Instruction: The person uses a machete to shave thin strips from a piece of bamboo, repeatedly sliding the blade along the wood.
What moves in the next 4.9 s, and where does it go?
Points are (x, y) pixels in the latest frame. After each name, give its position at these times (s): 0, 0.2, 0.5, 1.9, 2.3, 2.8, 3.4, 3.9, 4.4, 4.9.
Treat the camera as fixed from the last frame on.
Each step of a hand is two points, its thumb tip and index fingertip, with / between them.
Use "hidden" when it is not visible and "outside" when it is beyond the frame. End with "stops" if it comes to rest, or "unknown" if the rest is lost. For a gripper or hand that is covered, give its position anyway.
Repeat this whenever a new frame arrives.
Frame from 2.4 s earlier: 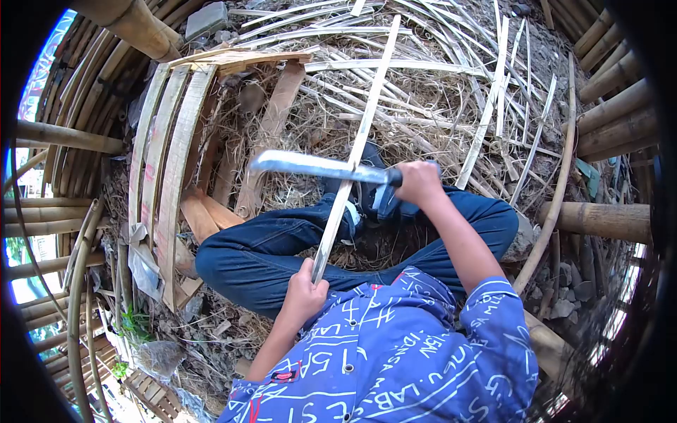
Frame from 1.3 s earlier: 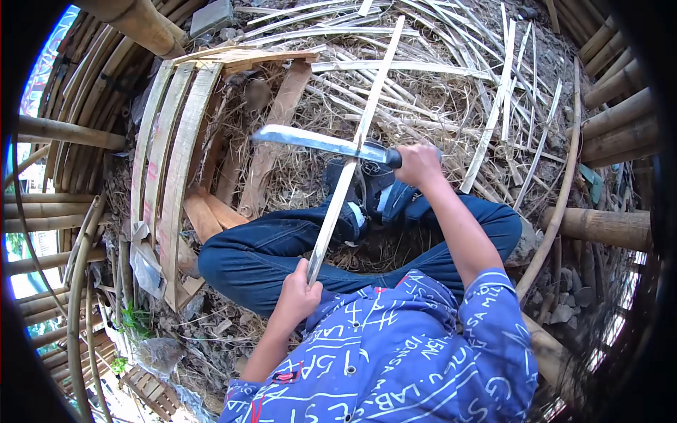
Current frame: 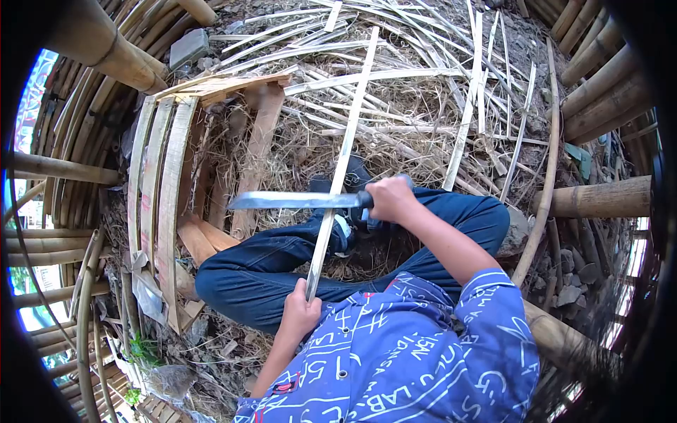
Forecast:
machete with dark handle: (317, 200) (338, 158) (340, 146) (336, 138) (313, 181) (298, 236) (311, 207) (347, 123) (328, 156) (285, 210)
long pale bamboo strip: (344, 162) (343, 164) (342, 163) (347, 161) (348, 158) (350, 162) (351, 165) (352, 168) (348, 180) (339, 176)
left hand: (314, 294)/(307, 291) (314, 298)/(306, 294) (313, 298)/(304, 294) (304, 305)/(299, 302) (317, 286)/(312, 293) (323, 283)/(315, 292) (320, 286)/(313, 293) (320, 290)/(313, 296) (322, 313)/(315, 301) (314, 328)/(312, 300)
right hand: (375, 203)/(377, 194) (390, 170)/(393, 161) (392, 160)/(394, 150) (387, 176)/(392, 174) (367, 225)/(369, 219) (360, 243)/(363, 235) (372, 214)/(376, 204) (398, 153)/(403, 147) (379, 198)/(383, 194) (373, 250)/(379, 243)

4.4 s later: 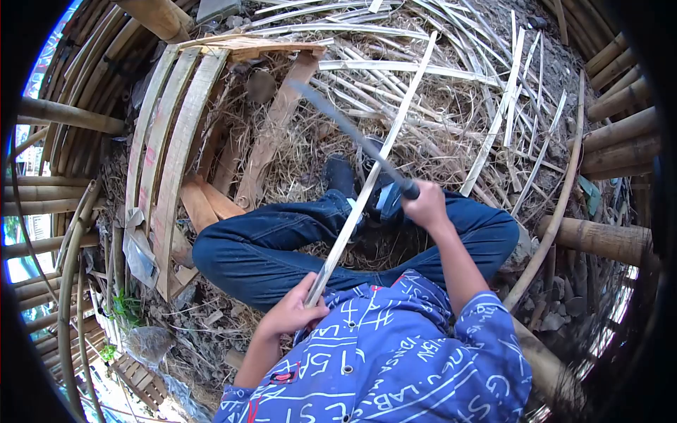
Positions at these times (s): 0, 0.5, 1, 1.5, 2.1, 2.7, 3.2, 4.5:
machete with dark handle: (358, 137) (309, 188) (316, 198) (341, 162) (358, 124) (352, 148) (390, 91) (393, 96)
long pale bamboo strip: (377, 167) (374, 162) (394, 122) (391, 132) (389, 136) (392, 142) (388, 140) (393, 130)
left hand: (327, 301)/(321, 288) (321, 318)/(321, 288) (355, 241)/(356, 229) (356, 251)/(356, 236) (353, 260)/(352, 249) (356, 261)/(355, 247) (348, 269)/(347, 255) (347, 272)/(346, 256)
right hand: (404, 191)/(407, 188) (395, 245)/(402, 239) (386, 233)/(391, 228) (401, 187)/(405, 179) (412, 178)/(414, 172) (407, 185)/(412, 179) (433, 123)/(438, 120) (430, 128)/(437, 124)

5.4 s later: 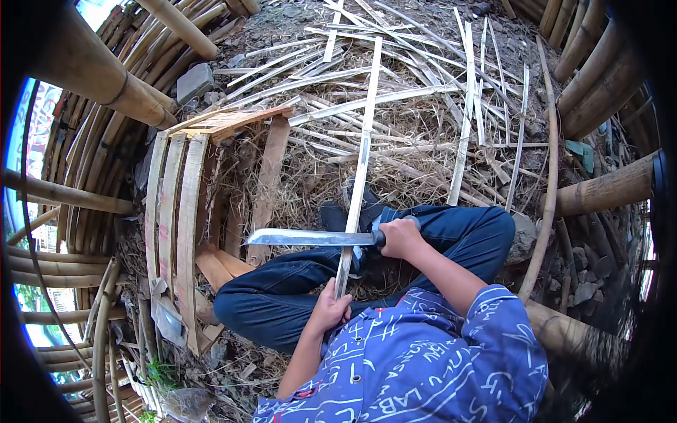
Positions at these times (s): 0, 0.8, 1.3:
machete with dark handle: (326, 238) (358, 147) (323, 206)
right hand: (385, 242)/(386, 234) (397, 178)/(400, 170) (382, 236)/(385, 230)

